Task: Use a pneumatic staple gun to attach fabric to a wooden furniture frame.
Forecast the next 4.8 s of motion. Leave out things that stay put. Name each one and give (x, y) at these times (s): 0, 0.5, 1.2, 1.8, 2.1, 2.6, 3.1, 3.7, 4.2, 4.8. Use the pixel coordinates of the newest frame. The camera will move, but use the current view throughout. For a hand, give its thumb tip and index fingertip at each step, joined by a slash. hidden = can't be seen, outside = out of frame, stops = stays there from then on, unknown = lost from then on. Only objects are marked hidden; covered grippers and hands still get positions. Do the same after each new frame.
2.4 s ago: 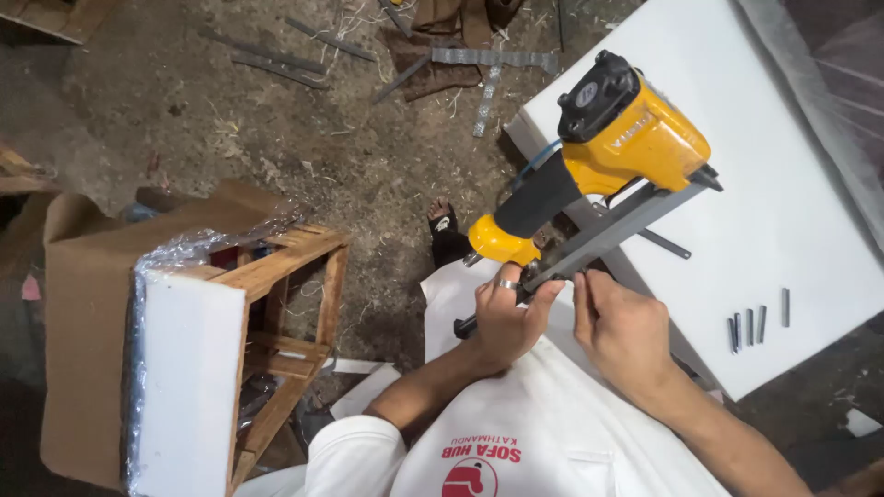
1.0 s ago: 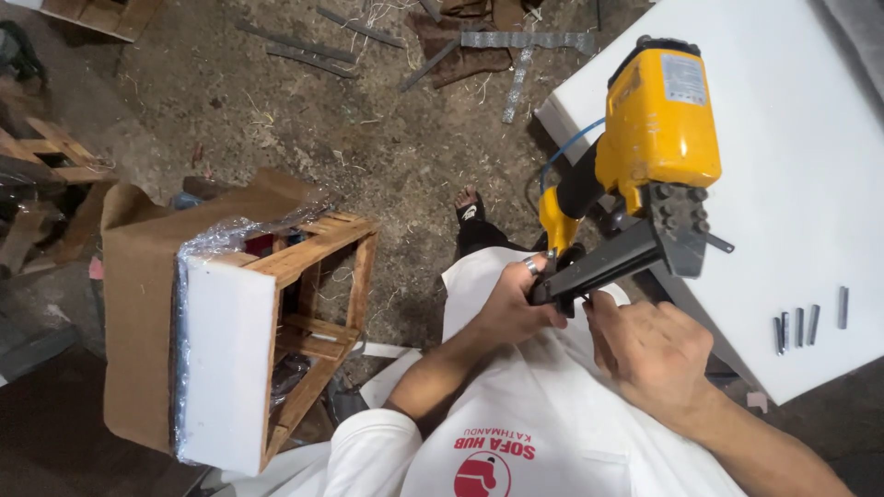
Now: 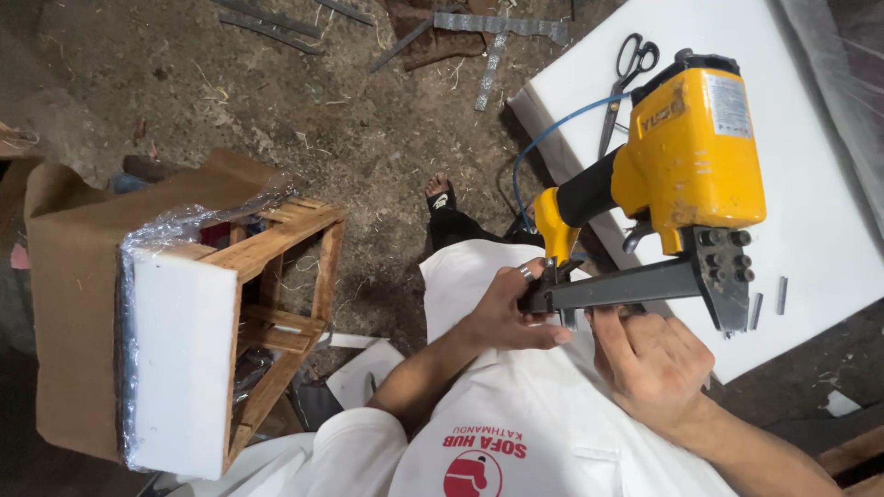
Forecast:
yellow pneumatic staple gun: (652, 186) (650, 196) (649, 208) (655, 210) (655, 207) (646, 201) (642, 196) (632, 182) (631, 186) (637, 195)
small metal hex key: (590, 312) (587, 322) (582, 329) (581, 332) (580, 331) (577, 326) (581, 321) (583, 316) (578, 322) (577, 331)
left hand: (567, 342)/(557, 298) (562, 348)/(556, 303) (554, 356)/(548, 315) (554, 357)/(546, 315) (557, 361)/(543, 317) (555, 355)/(550, 315) (567, 349)/(556, 303) (567, 343)/(560, 294) (568, 342)/(560, 299) (568, 350)/(560, 300)
right hand: (605, 329)/(602, 297) (606, 349)/(603, 326) (614, 350)/(598, 330) (601, 348)/(596, 339) (611, 358)/(592, 335) (606, 363)/(587, 332) (595, 362)/(591, 327) (593, 342)/(594, 322) (586, 358)/(587, 324) (619, 402)/(590, 338)

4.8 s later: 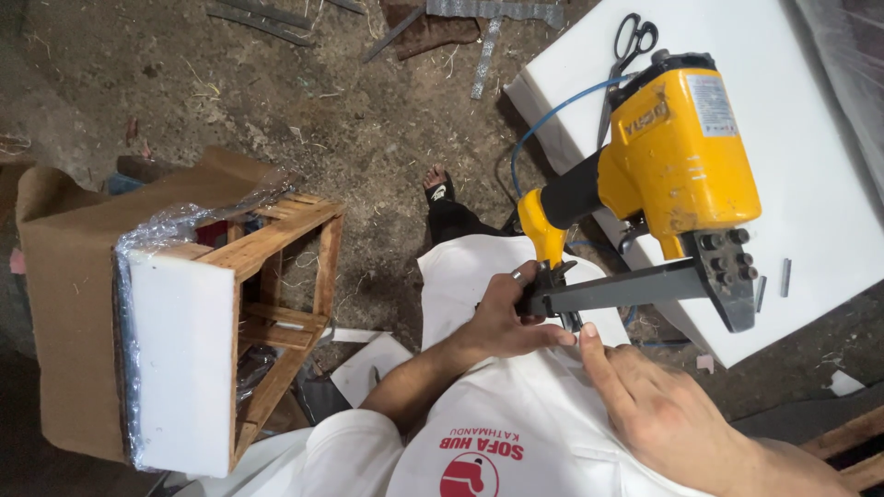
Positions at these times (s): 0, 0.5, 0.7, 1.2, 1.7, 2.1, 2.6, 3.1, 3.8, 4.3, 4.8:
yellow pneumatic staple gun: (637, 184) (658, 197) (706, 219) (717, 231) (675, 165) (624, 129) (557, 100) (591, 134) (629, 142) (640, 147) (622, 132)
small metal hex key: (579, 323) (581, 329) (592, 333) hidden hidden hidden (622, 179) (578, 280) (598, 285) (601, 285) (593, 272)
left hand: (569, 343)/(561, 292) (572, 349)/(563, 292) (583, 356)/(571, 308) (581, 343)/(570, 312) (583, 310)/(567, 278) (574, 285)/(561, 260) (566, 250)/(546, 235) (560, 301)/(548, 275) (580, 311)/(574, 262) (583, 316)/(569, 277) (583, 298)/(576, 254)
right hand: (623, 394)/(592, 330) (606, 386)/(593, 335) (610, 384)/(606, 339) (587, 355)/(604, 332) (598, 316)/(589, 279) (575, 301)/(581, 277) (636, 220)/(634, 192) (590, 297)/(593, 283) (608, 305)/(610, 292) (616, 316)/(613, 292) (610, 319)/(611, 300)

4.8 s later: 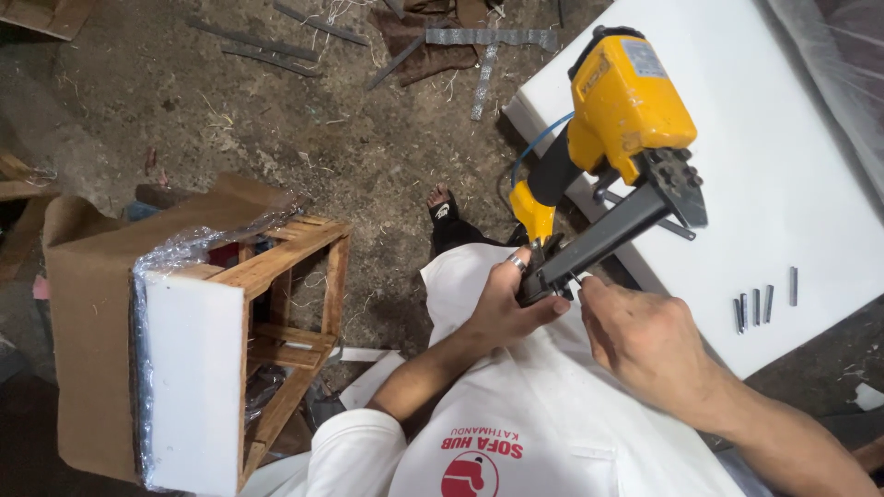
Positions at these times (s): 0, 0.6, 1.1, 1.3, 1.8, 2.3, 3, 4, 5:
yellow pneumatic staple gun: (598, 148) (593, 143) (606, 147) (605, 144) (612, 148) (662, 166) (693, 189) (600, 154) (658, 175)
small metal hex key: (576, 279) (572, 279) (575, 286) (575, 290) (574, 292) (588, 294) hidden hidden (595, 303)
left hand: (569, 305)/(563, 263) (567, 299)/(557, 264) (567, 307)/(562, 264) (566, 304)/(558, 273) (566, 307)/(559, 272) (579, 306)/(570, 282) (592, 305)/(591, 266) (580, 246)/(574, 240) (567, 325)/(583, 276)
right hand: (595, 324)/(593, 305) (580, 316)/(580, 294) (598, 341)/(589, 289) (609, 340)/(589, 295) (592, 342)/(584, 298) (620, 320)/(600, 301) (612, 312)/(580, 295) (676, 162)/(672, 154) (600, 319)/(611, 311)

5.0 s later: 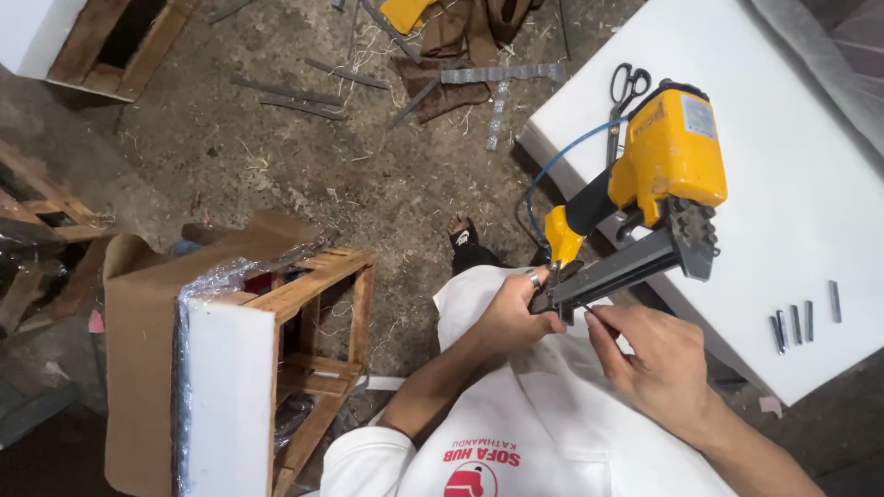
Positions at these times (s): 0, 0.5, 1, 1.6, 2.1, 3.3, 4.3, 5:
yellow pneumatic staple gun: (638, 186) (633, 184) (634, 188) (627, 185) (618, 169) (609, 146) (623, 155) (567, 146)
small metal hex key: (586, 306) (583, 304) (582, 306) (585, 300) (590, 284) (589, 265) (577, 255) (577, 263)
left hand: (560, 328)/(580, 285) (564, 324)/(572, 284) (568, 328)/(573, 283) (573, 326)/(565, 285) (586, 311)/(568, 274) (575, 279)/(552, 249) (564, 263)/(539, 234) (544, 286)/(535, 262)
right hand: (592, 322)/(600, 313) (587, 321)/(596, 313) (617, 336)/(593, 309) (607, 329)/(595, 303) (606, 316)/(598, 296) (587, 272)/(606, 265) (580, 252)/(585, 258) (582, 278)/(583, 265)

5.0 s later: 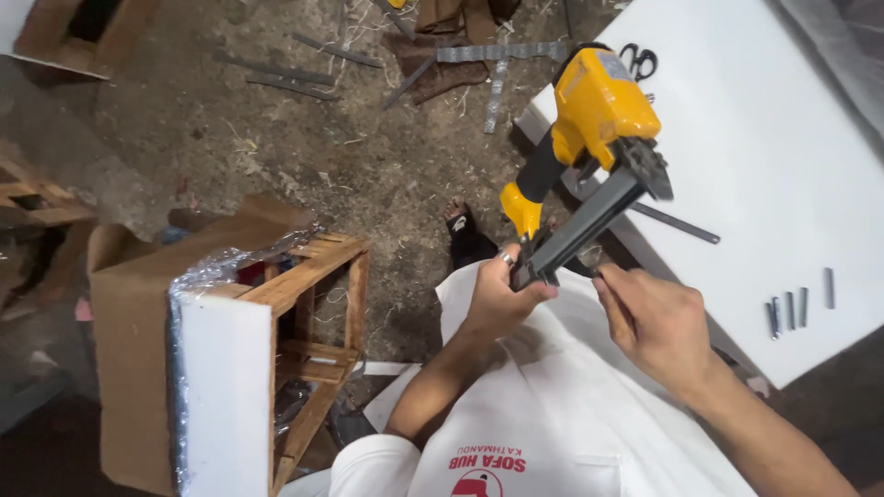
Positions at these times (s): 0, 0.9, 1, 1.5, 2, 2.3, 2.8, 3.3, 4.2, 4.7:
yellow pneumatic staple gun: (580, 145) (593, 156) (589, 156) (604, 164) (605, 163) (609, 164) (610, 162) (593, 152) (600, 153) (658, 183)
small metal hex key: (591, 271) (582, 284) (582, 288) (573, 288) (575, 287) (577, 288) (583, 284) (578, 276) (576, 280) hidden
left hand: (555, 292)/(543, 264) (567, 306)/(556, 271) (559, 308)/(552, 273) (560, 314)/(563, 272) (564, 315)/(563, 267) (565, 318)/(565, 271) (573, 313)/(564, 274) (573, 302)/(559, 268) (569, 303)/(558, 272) (580, 312)/(568, 292)
right hand: (597, 286)/(598, 273) (593, 317)/(591, 273) (595, 317)/(597, 283) (602, 323)/(589, 296) (605, 332)/(590, 293) (601, 332)/(590, 296) (605, 323)/(592, 287) (594, 313)/(586, 283) (606, 328)/(585, 275) (605, 314)/(597, 285)

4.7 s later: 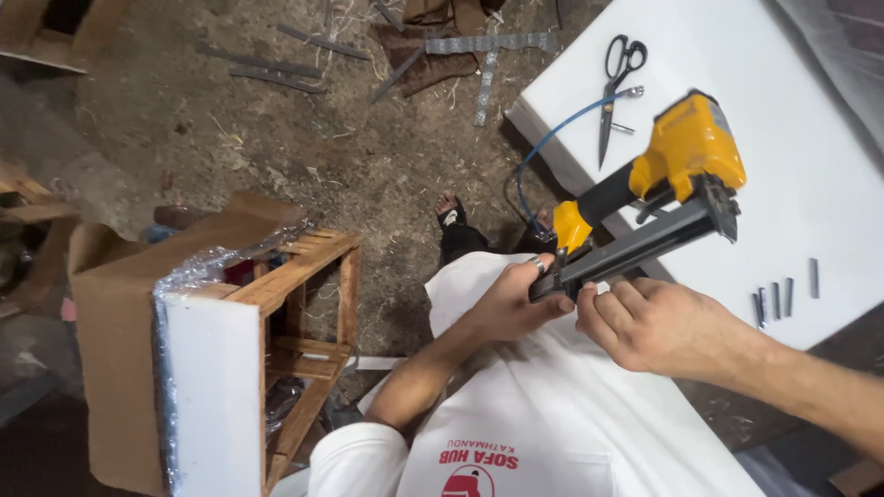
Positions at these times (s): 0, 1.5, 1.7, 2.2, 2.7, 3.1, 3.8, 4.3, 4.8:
yellow pneumatic staple gun: (656, 177) (586, 138) (601, 153) (610, 155) (616, 159) (608, 151) (580, 146) (568, 144) (573, 137)
small metal hex key: hidden (589, 280) (575, 283) (577, 292) (577, 289) (578, 278) (572, 269) (570, 267) (577, 263)
left hand: (577, 309)/(564, 288) (548, 285)/(544, 263) (550, 314)/(560, 268) (551, 320)/(556, 280) (559, 323)/(560, 278) (563, 310)/(557, 273) (568, 297)/(547, 274) (571, 289)/(546, 266) (575, 276)/(547, 251)
right hand: (602, 312)/(594, 282) (617, 285)/(613, 279) (584, 304)/(591, 283) (601, 324)/(593, 297) (617, 338)/(595, 296) (616, 325)/(588, 279) (599, 310)/(579, 265) (595, 303)/(594, 287) (588, 290)/(593, 282)

